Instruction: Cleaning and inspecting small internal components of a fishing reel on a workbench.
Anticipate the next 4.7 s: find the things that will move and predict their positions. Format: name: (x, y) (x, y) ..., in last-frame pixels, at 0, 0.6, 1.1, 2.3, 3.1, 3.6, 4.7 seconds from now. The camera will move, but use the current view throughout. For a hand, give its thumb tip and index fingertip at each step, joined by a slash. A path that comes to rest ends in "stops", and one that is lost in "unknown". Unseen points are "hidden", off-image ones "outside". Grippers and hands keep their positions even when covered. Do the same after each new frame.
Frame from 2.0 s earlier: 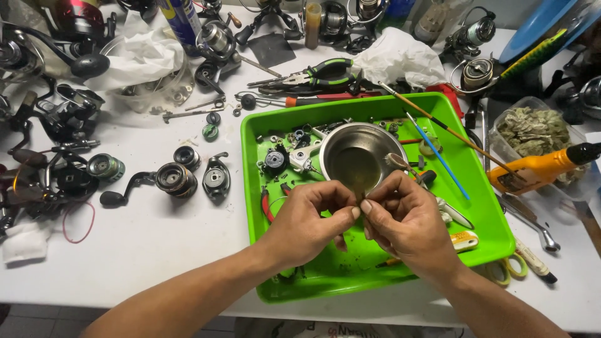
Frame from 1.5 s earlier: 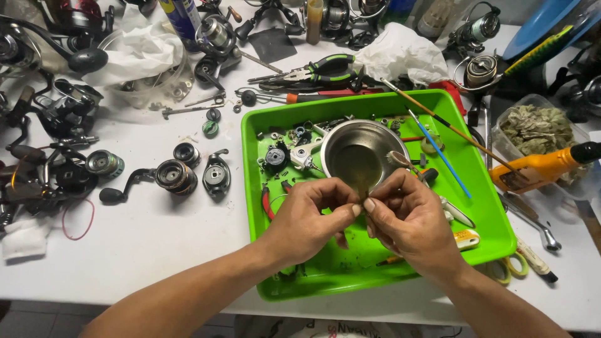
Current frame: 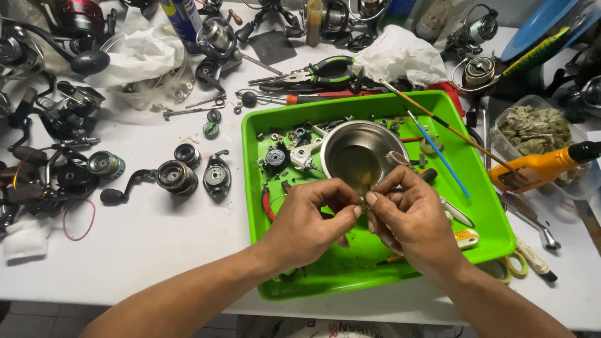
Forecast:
right hand: (367, 194)/(381, 199) (361, 201)/(369, 207) (364, 200)/(371, 210) (363, 201)/(368, 211) (363, 204)/(368, 211) (375, 195)/(382, 203) (365, 201)/(369, 211)

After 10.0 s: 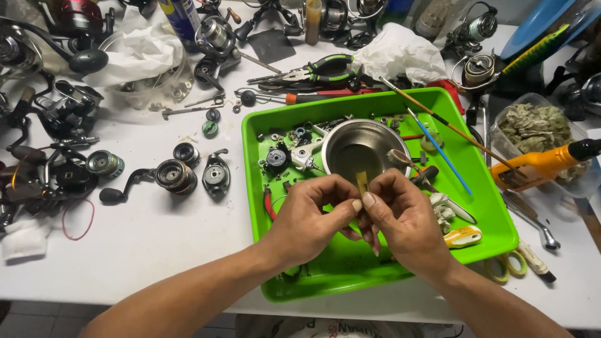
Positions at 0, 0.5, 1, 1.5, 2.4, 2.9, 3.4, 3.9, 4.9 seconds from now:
small yellowish-brown strip: (362, 182) (363, 179) (361, 183) (360, 185) (364, 184) (357, 198) (359, 200) (365, 196) (364, 198)
left hand: (363, 203)/(362, 210) (363, 205)/(365, 211) (359, 202)/(357, 210) (361, 205)/(359, 213) (362, 215)/(362, 217) (361, 218)/(360, 223) (359, 220)/(356, 225) (357, 220)/(358, 220) (357, 218)/(359, 219)
right hand: (364, 198)/(372, 205) (365, 196)/(371, 201) (363, 198)/(370, 206) (362, 200)/(369, 207) (372, 198)/(373, 204) (367, 215)/(367, 216) (367, 218)/(367, 215) (370, 213)/(371, 214) (366, 213)/(368, 212)

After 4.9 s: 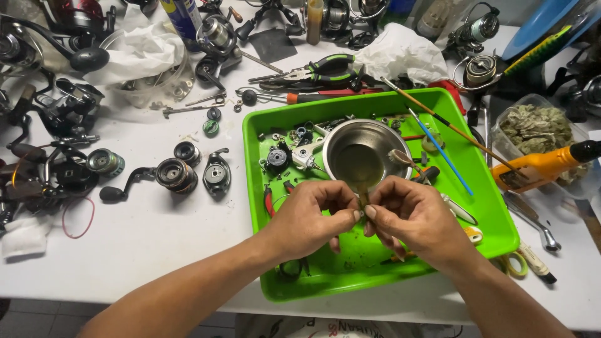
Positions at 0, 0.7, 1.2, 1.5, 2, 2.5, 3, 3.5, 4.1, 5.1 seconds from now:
small yellowish-brown strip: (364, 197) (361, 187) (357, 188) (359, 190) (362, 189) (363, 190) (365, 190) (373, 183) (363, 191) (366, 191)
left hand: (358, 218)/(359, 218) (356, 212)/(357, 212) (360, 210)/(361, 210) (358, 208)/(360, 209) (361, 208)/(364, 208) (363, 211)/(368, 208) (364, 209)/(368, 208) (362, 205)/(359, 211) stops
right hand: (367, 212)/(368, 211) (366, 203)/(367, 205) (363, 202)/(366, 202) (365, 201)/(367, 201) (368, 200)/(371, 201) (369, 200)/(371, 203) (371, 201)/(373, 205) (374, 199)/(382, 202) (368, 205)/(378, 206) (369, 200)/(382, 204)

